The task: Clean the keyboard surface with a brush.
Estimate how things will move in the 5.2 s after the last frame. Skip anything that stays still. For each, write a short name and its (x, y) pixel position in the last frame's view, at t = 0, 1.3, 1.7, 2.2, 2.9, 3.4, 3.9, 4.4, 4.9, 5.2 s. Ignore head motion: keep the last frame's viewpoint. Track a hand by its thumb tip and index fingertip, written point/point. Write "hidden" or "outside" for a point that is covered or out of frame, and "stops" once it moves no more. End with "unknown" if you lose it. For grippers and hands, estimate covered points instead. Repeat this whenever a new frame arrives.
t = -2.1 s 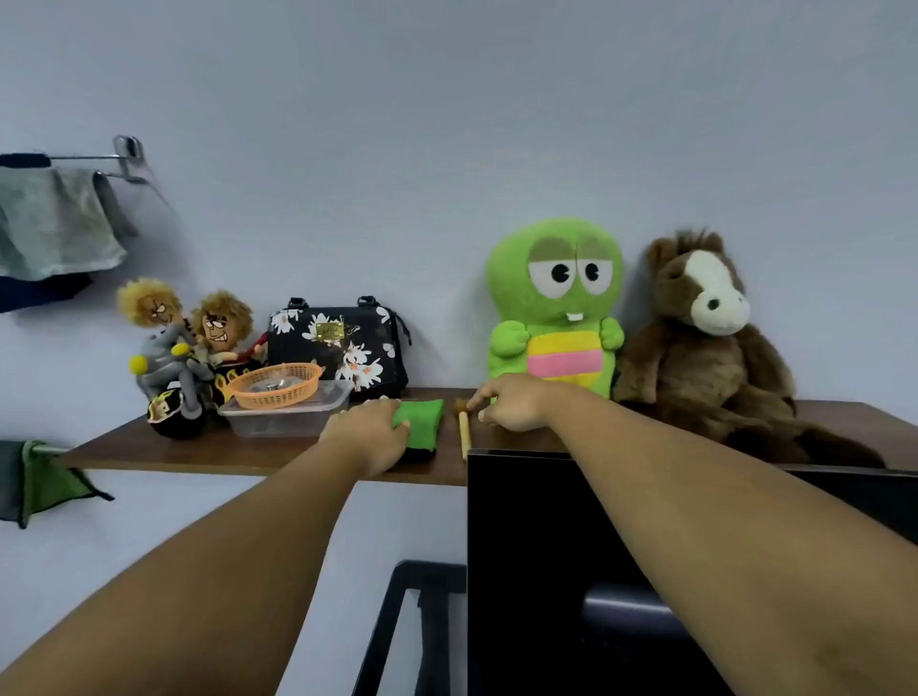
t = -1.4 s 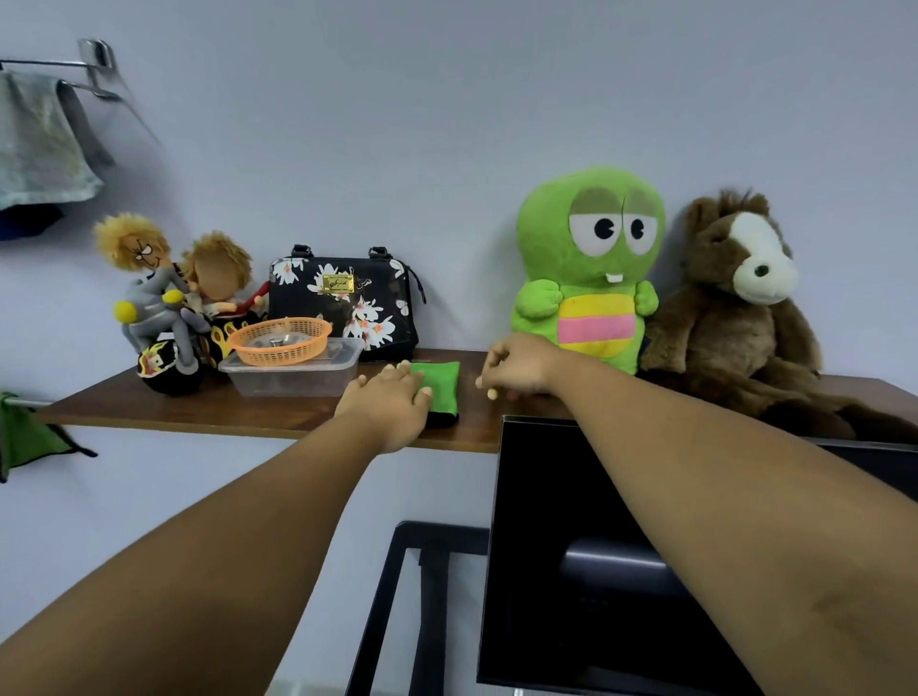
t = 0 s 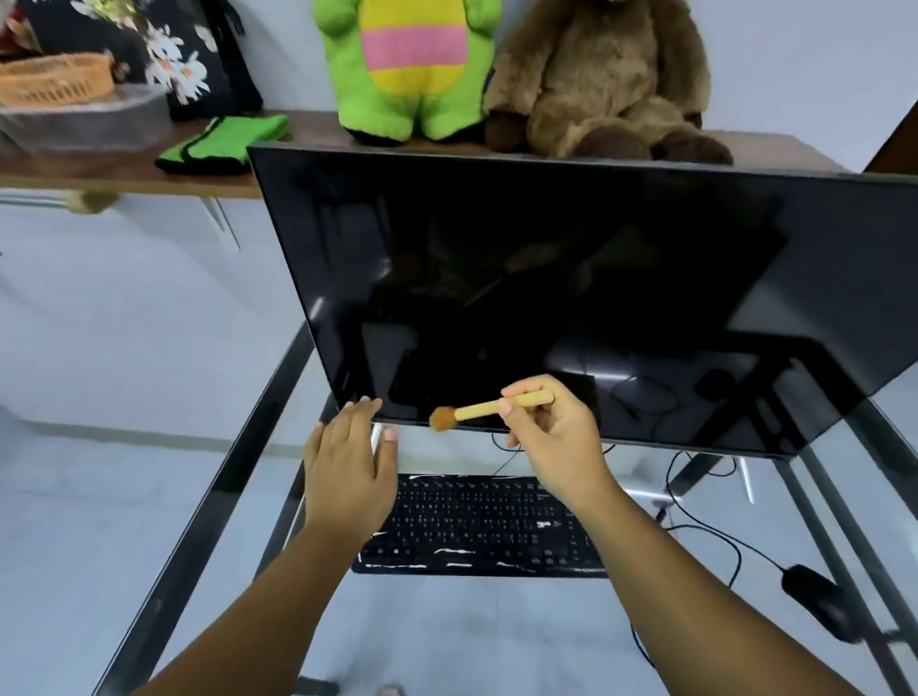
wooden-handled brush: (491, 408) (388, 487) (417, 493) (419, 504) (495, 499) (501, 513) (549, 497) (583, 511) (622, 507) (622, 519)
left hand: (387, 428)/(378, 401) (338, 528)/(340, 489) (342, 531)/(341, 490) (347, 524)/(342, 487) (407, 531)/(411, 490) (435, 527)/(427, 487) (482, 537)/(475, 492) (501, 538)/(488, 495) (518, 540)/(505, 494) (520, 541)/(505, 495)
right hand: (503, 402)/(504, 398) (394, 490)/(389, 482) (421, 500)/(417, 491) (425, 508)/(419, 500) (500, 505)/(497, 495) (507, 520)/(501, 509) (556, 507)/(550, 491) (588, 518)/(581, 508) (625, 516)/(617, 505) (630, 525)/(620, 520)

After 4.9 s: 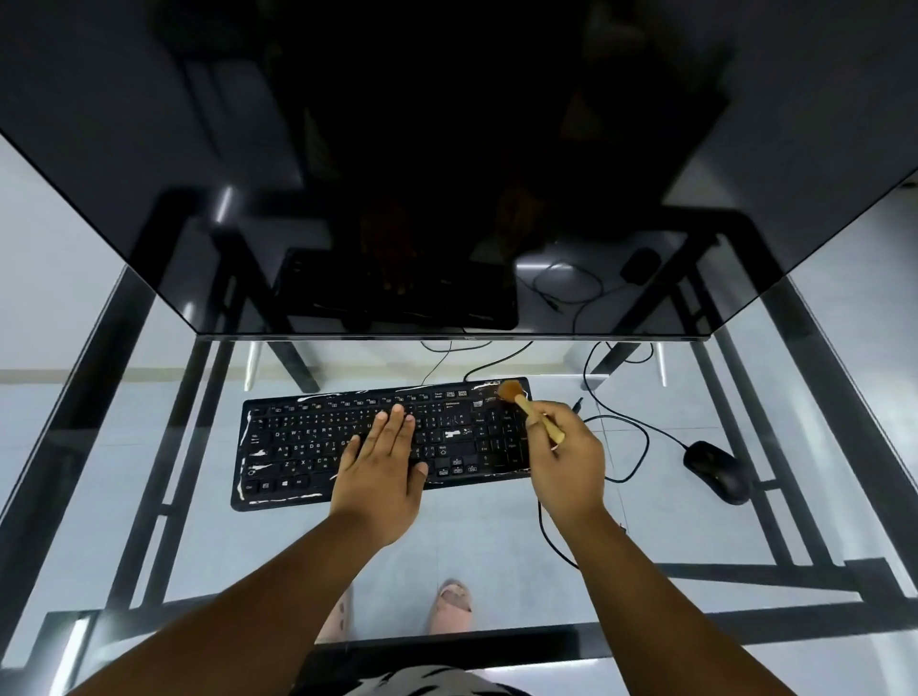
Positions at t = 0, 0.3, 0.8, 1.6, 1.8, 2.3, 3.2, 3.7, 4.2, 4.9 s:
wooden-handled brush: (531, 410) (530, 423) (518, 429) (280, 425) (276, 435) (265, 445) (315, 448) (354, 445) (301, 469) (383, 441)
left hand: (421, 456)/(407, 408) (424, 456)/(407, 409) (414, 456)/(399, 409) (246, 478)/(214, 423) (249, 508)/(210, 441) (250, 534)/(212, 445) (278, 511)/(240, 419) (291, 508)/(259, 414) (280, 507)/(234, 422) (320, 497)/(288, 425)
right hand: (533, 419)/(525, 409) (538, 428)/(528, 425) (529, 432)/(515, 427) (283, 426)/(286, 429) (288, 436)/(285, 442) (276, 446)/(277, 451) (322, 451)/(320, 452) (359, 453)/(356, 454) (305, 470)/(308, 472) (387, 448)/(385, 450)

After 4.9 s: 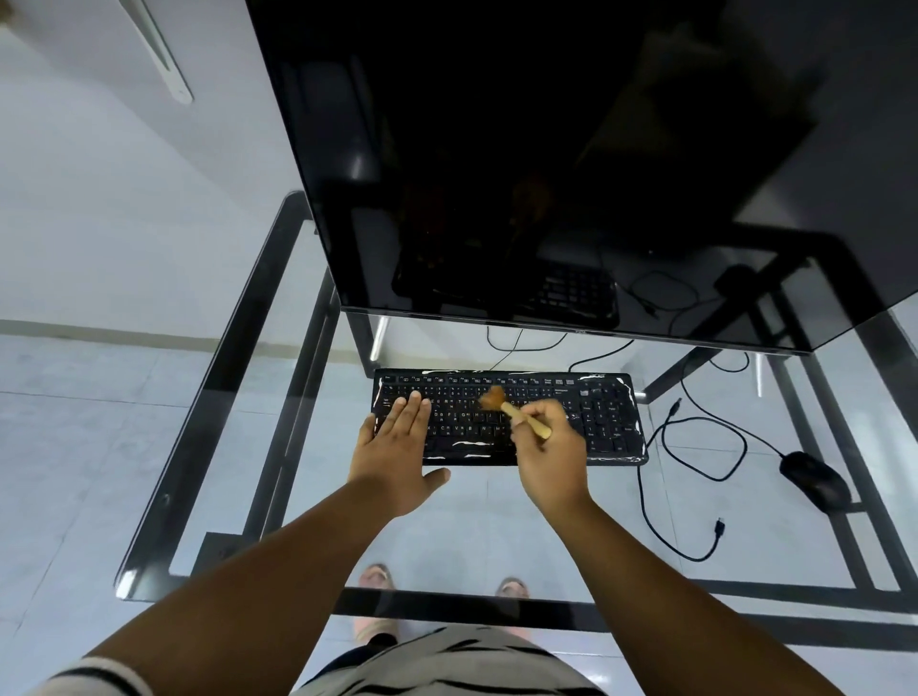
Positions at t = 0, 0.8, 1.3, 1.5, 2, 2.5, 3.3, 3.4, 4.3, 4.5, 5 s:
wooden-handled brush: (515, 413) (527, 418) (555, 427) (548, 417) (580, 413) (608, 413) (642, 443) (626, 452) (631, 456) (620, 462) (499, 424)
left hand: (449, 459)/(422, 392) (466, 453)/(438, 394) (479, 454)/(453, 396) (483, 453)/(456, 393) (492, 455)/(467, 395) (503, 459)/(478, 398) (532, 468)/(507, 406) (532, 468)/(507, 406) (531, 469)/(506, 406) (523, 465)/(496, 404) (437, 451)/(395, 388)
right hand: (518, 420)/(518, 422) (533, 425)/(532, 423) (560, 431)/(562, 434) (554, 423)/(554, 420) (585, 419)/(586, 418) (609, 421)/(610, 418) (645, 450)/(647, 446) (632, 458)/(635, 458) (635, 464)/(639, 467) (627, 466)/(630, 469) (499, 435)/(505, 433)

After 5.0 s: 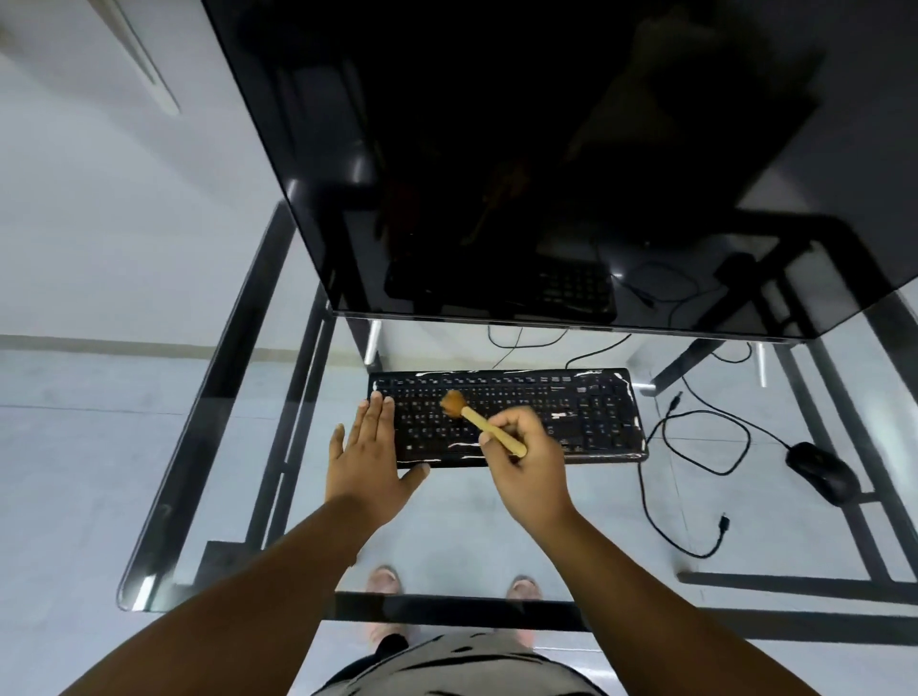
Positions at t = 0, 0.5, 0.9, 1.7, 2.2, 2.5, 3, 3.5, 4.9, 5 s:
wooden-handled brush: (485, 425) (409, 457) (428, 436) (484, 438) (548, 447) (574, 455) (654, 457) (654, 422) (495, 518) (495, 518)
left hand: (427, 454)/(382, 392) (375, 489)/(331, 412) (375, 490)/(332, 414) (398, 469)/(369, 403) (450, 467)/(430, 404) (466, 468)/(445, 405) (508, 470)/(484, 408) (519, 454)/(497, 400) (429, 439)/(417, 394) (420, 424)/(411, 378)
right hand: (485, 436)/(491, 434) (427, 458)/(428, 461) (446, 440)/(448, 443) (496, 443)/(498, 447) (553, 453)/(556, 456) (576, 461)/(580, 464) (652, 464)/(656, 467) (662, 455)/(661, 455) (506, 491)/(500, 458) (499, 462)/(498, 421)

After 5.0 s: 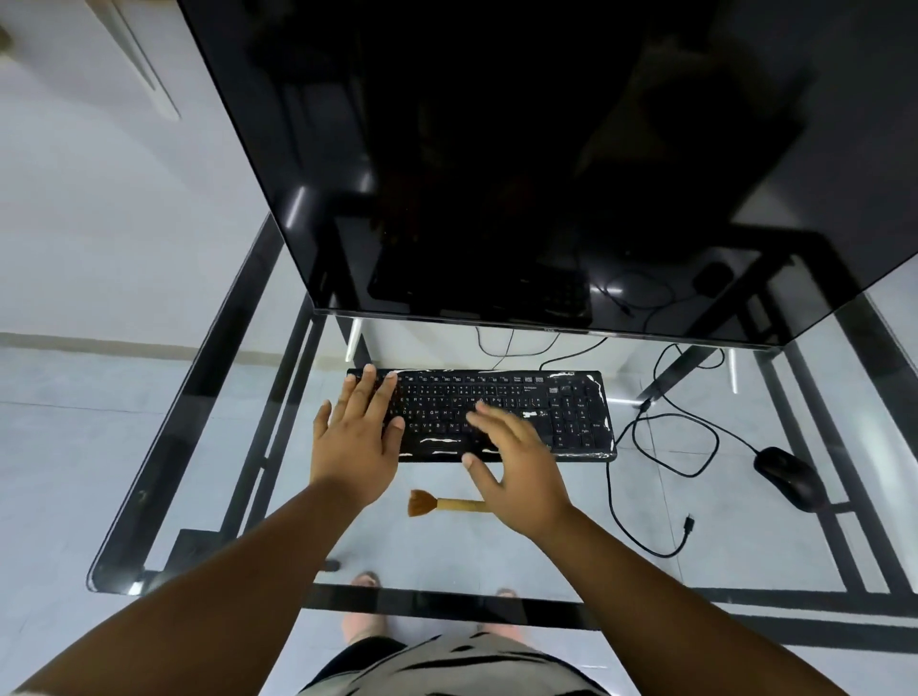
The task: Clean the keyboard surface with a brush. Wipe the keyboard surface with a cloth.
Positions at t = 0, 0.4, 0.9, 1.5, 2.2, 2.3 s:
left hand: (393, 414)/(387, 370) (294, 297)/(274, 238) outside outside outside outside
right hand: (468, 453)/(470, 413) (361, 272)/(378, 200) outside outside outside outside

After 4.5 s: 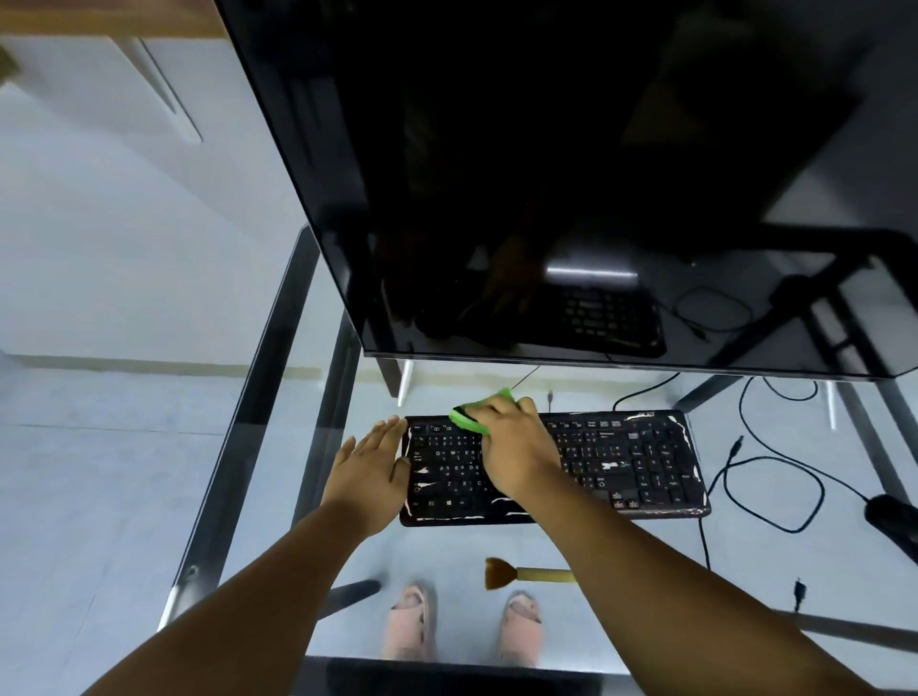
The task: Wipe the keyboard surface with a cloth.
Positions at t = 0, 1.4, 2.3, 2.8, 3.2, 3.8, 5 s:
green cloth with black trim: (480, 412) (452, 414) (410, 492) (437, 478) (420, 497) (409, 504) (508, 500)
left hand: (401, 452)/(400, 413) (354, 469)/(354, 421) (354, 471)/(355, 423) (354, 471)/(355, 423) (355, 471)/(355, 424) (354, 471)/(354, 424) (397, 491)/(354, 431)
right hand: (493, 435)/(465, 404) (473, 440)/(440, 410) (437, 506)/(391, 508) (466, 493)/(421, 489) (447, 513)/(405, 517) (437, 516)/(388, 523) (537, 520)/(492, 526)

